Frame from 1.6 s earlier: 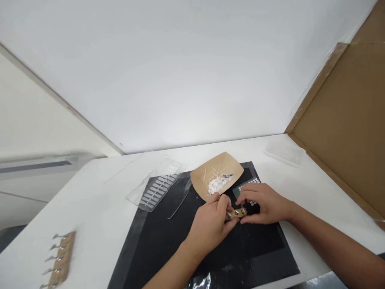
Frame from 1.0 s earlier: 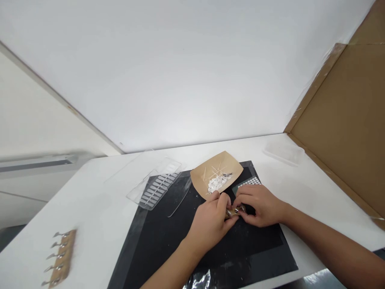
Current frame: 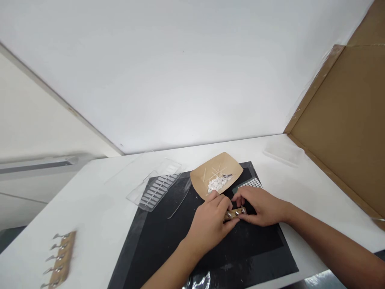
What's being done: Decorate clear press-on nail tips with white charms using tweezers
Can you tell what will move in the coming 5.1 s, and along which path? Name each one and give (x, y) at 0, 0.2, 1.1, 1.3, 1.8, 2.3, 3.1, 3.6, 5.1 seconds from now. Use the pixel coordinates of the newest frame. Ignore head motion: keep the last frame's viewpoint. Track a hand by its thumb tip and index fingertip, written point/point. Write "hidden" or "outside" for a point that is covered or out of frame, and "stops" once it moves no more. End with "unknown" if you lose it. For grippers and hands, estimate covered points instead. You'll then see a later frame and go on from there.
left hand: (236, 217)/(230, 212) (239, 215)/(233, 214) (238, 211)/(236, 215) (238, 211)/(237, 215) (237, 212)/(237, 214) (238, 216)/(241, 213) (238, 213)/(241, 215) (237, 213)/(239, 215) (232, 214)/(233, 212)

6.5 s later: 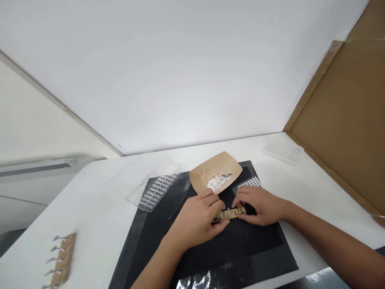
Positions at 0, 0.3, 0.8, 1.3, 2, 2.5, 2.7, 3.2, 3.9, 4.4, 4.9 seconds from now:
small metal nail peg: hidden hidden (215, 219) (215, 217) (214, 217) (214, 216) (214, 216) (213, 218) (212, 217) (213, 208) (223, 220)
left hand: (227, 216)/(222, 214) (229, 222)/(221, 212) (209, 204)/(209, 203) (212, 219)/(215, 219) (211, 216)/(215, 219) (210, 215)/(215, 218) (211, 215)/(215, 219) (216, 215)/(215, 225) (217, 215)/(212, 224) (210, 208)/(209, 215) (222, 220)/(220, 229)
right hand: (242, 217)/(235, 210) (242, 217)/(235, 210) (242, 217)/(235, 210) (241, 217)/(234, 208) (242, 217)/(234, 209) (242, 217)/(235, 209) (241, 217)/(235, 209) (241, 217)/(235, 209) (241, 217)/(234, 209) (236, 218)/(229, 205) (224, 219)/(227, 223)

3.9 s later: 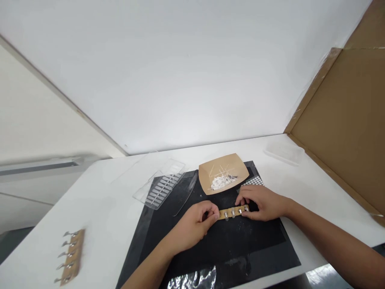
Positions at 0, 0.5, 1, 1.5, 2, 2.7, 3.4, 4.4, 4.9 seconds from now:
small metal nail peg: (218, 214) (220, 204) (230, 215) (229, 217) (230, 218) (232, 220) (230, 219) (233, 213) (234, 212)
left hand: (222, 212)/(217, 221) (217, 204)/(215, 211) (228, 215)/(226, 224) (227, 214)/(227, 222) (228, 214)/(226, 222) (232, 224)/(228, 224) (228, 221)/(226, 225) (224, 211)/(223, 214) (222, 210)/(223, 212)
right hand: (245, 214)/(238, 207) (241, 214)/(234, 202) (230, 214)/(233, 219) (231, 215)/(235, 221) (232, 222)/(233, 225) (233, 222)/(235, 224) (232, 221)/(234, 221) (235, 215)/(237, 217) (236, 213)/(238, 216)

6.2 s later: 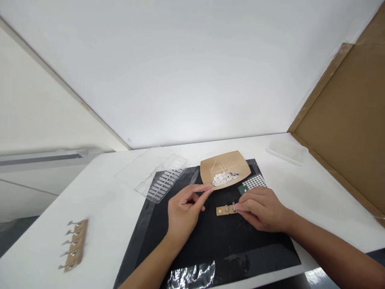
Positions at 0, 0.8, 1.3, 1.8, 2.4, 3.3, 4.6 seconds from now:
small metal nail peg: (235, 207) (233, 208) (231, 210) (225, 208) (218, 206) (220, 209) (220, 210)
left hand: (211, 190)/(208, 188) (201, 180)/(207, 170) (232, 213)/(234, 206) (228, 211)/(232, 208) (214, 208)/(219, 203) (218, 212)/(220, 214) (219, 210)/(221, 210)
right hand: (239, 209)/(240, 212) (236, 210)/(238, 212) (235, 209)/(235, 210) (233, 209)/(235, 209) (235, 211)/(238, 203) (235, 217)/(233, 202) (235, 212)/(233, 206)

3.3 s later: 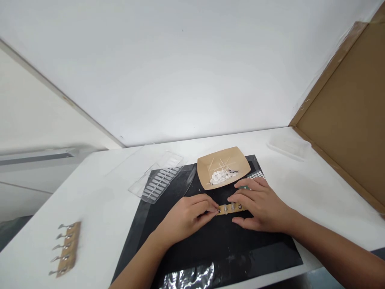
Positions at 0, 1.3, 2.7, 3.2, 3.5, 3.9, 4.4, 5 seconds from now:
green sheet of white adhesive tabs: (255, 176) (255, 176) (255, 176) (255, 176) (255, 176) (255, 176) (255, 176) (246, 184)
left hand: (216, 213)/(218, 214) (217, 210)/(219, 210) (198, 195)/(205, 193) (196, 207)/(206, 210) (197, 208)/(207, 210) (199, 206)/(208, 209) stops
right hand: (234, 217)/(232, 201) (235, 212)/(232, 206) (253, 182)/(252, 183) (251, 181)/(250, 183) (245, 205)/(243, 201) (242, 212)/(243, 212) (249, 194)/(248, 193) (244, 190)/(249, 190)

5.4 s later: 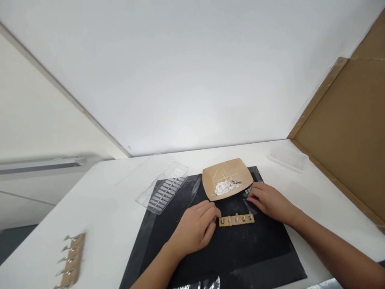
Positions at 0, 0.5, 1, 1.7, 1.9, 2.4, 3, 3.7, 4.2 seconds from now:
wooden nail stand with metal pegs: (236, 220) (239, 220) (240, 219) (234, 230) stops
left hand: (213, 216)/(220, 219) (242, 225)/(242, 215) (245, 222)/(244, 217) (244, 224)/(245, 224) stops
right hand: (249, 199)/(251, 201) (251, 195)/(251, 197) (248, 206)/(249, 208) (248, 223)/(251, 222) (248, 221)/(251, 220) (247, 223)/(249, 222) (248, 222)/(249, 222) (248, 224)/(253, 224) (249, 226)/(251, 222)

